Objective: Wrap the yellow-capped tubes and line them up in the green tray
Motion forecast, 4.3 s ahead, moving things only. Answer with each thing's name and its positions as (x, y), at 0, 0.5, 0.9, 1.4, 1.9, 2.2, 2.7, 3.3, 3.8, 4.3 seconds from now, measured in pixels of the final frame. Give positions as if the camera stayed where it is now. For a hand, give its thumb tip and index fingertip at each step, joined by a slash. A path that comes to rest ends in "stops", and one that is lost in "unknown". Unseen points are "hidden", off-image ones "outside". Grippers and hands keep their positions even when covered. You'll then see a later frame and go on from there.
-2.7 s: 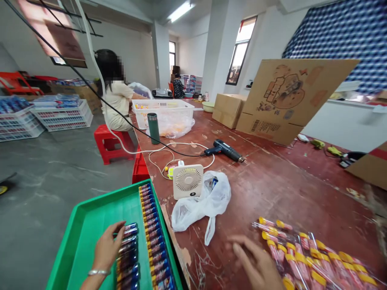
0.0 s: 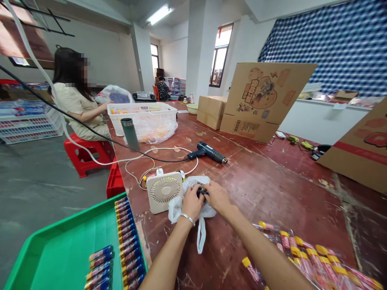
stack of blue printed shrink sleeves: (202, 192) (205, 195) (232, 205) outside hidden hidden hidden hidden hidden hidden
left hand: (201, 194)/(204, 188) (201, 194)/(203, 188) (209, 194)/(210, 186) outside unknown
right hand: (206, 195)/(204, 191) (213, 199)/(210, 197) (235, 210)/(241, 213) outside unknown

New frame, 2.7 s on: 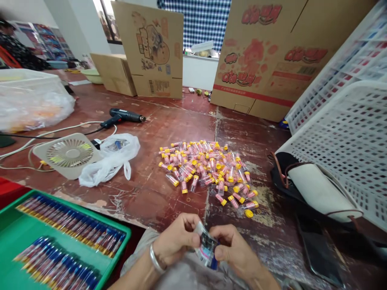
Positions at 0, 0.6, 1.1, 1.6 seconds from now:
stack of blue printed shrink sleeves: (206, 246) (203, 241) (203, 220) (195, 225)
left hand: (201, 242)/(201, 236) (187, 227)/(202, 231) (186, 221)/(200, 216) (195, 232)/(198, 234)
right hand: (216, 254)/(208, 245) (215, 247)/(207, 241) (208, 226)/(203, 223) (201, 239)/(199, 215)

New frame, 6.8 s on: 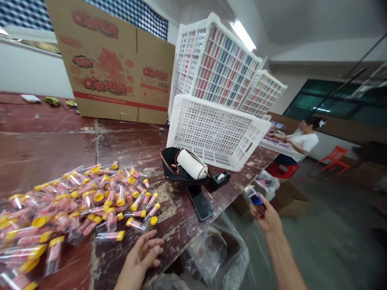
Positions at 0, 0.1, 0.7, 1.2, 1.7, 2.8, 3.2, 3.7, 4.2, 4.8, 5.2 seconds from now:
stack of blue printed shrink sleeves: (253, 197) (230, 214) (233, 215) outside outside outside outside outside outside (53, 269) (35, 275)
left hand: (162, 244)/(155, 234) (161, 245)/(154, 235) (156, 247)/(153, 236) (148, 289)/(151, 277) outside outside outside outside outside outside outside
right hand: (245, 199)/(244, 207) (244, 200)/(243, 201) (237, 201)/(234, 206) (150, 281)/(177, 264) outside outside outside outside outside (22, 283)/(49, 279) (3, 279)/(33, 282)

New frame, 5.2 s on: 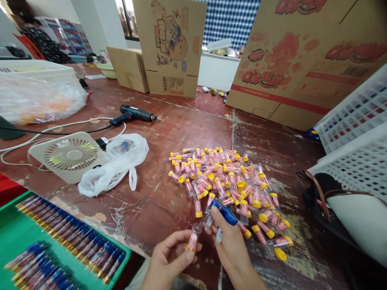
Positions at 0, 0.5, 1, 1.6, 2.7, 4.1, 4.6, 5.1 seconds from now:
stack of blue printed shrink sleeves: (223, 218) (219, 221) (211, 227) (205, 231) (199, 232) hidden hidden (189, 240)
yellow-capped tube with pink contents: (193, 240) (190, 241) (190, 236) (187, 232) (184, 231) outside (14, 257) (18, 246)
left hand: (196, 251)/(195, 236) (191, 252)/(191, 236) (189, 247)/(185, 225) (186, 244)/(182, 223) (178, 237)/(179, 233) outside outside (73, 238)/(79, 230)
right hand: (213, 207)/(217, 220) (209, 210)/(211, 223) (191, 231)/(193, 227) (188, 232)/(189, 234) (184, 228)/(182, 227) (154, 196)/(155, 182) unknown

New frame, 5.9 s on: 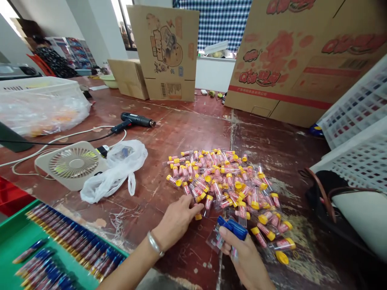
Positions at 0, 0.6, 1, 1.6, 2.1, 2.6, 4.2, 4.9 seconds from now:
stack of blue printed shrink sleeves: (232, 234) (228, 224) (217, 225) (200, 231) (194, 228) (188, 231) hidden hidden
yellow-capped tube with pink contents: (197, 211) (185, 241) (175, 244) (165, 248) (161, 238) (155, 239) (71, 246) (6, 271)
left hand: (193, 212)/(204, 208) (189, 245)/(190, 237) (181, 251)/(185, 238) (173, 254)/(172, 234) (167, 244)/(170, 232) (162, 243)/(166, 232) (74, 255)/(84, 247) (2, 261)/(0, 260)
right hand: (222, 229)/(230, 235) (215, 216)/(225, 227) (203, 219)/(214, 229) (180, 236)/(185, 230) (176, 231)/(177, 225) (170, 233)/(172, 229) unknown

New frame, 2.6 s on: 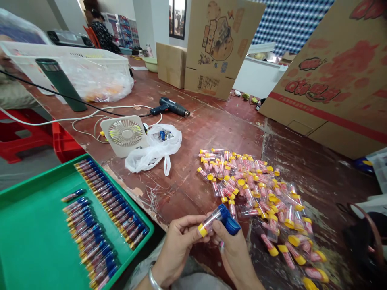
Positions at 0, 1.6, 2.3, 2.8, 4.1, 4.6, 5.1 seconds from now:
stack of blue printed shrink sleeves: (230, 226) hidden hidden (223, 234) (273, 250) (281, 243) (264, 236)
yellow-capped tube with pink contents: (210, 222) (136, 204) (59, 205) (78, 197) hidden hidden hidden
yellow-capped tube with pink contents: (233, 209) (233, 209) (233, 209) (233, 209) (232, 209) (236, 237) (227, 240)
left hand: (208, 228)/(208, 219) (133, 212)/(136, 208) (58, 196)/(56, 195) (124, 198)/(125, 193) (235, 214)/(241, 215) (245, 245)/(249, 235) (239, 247)/(238, 236)

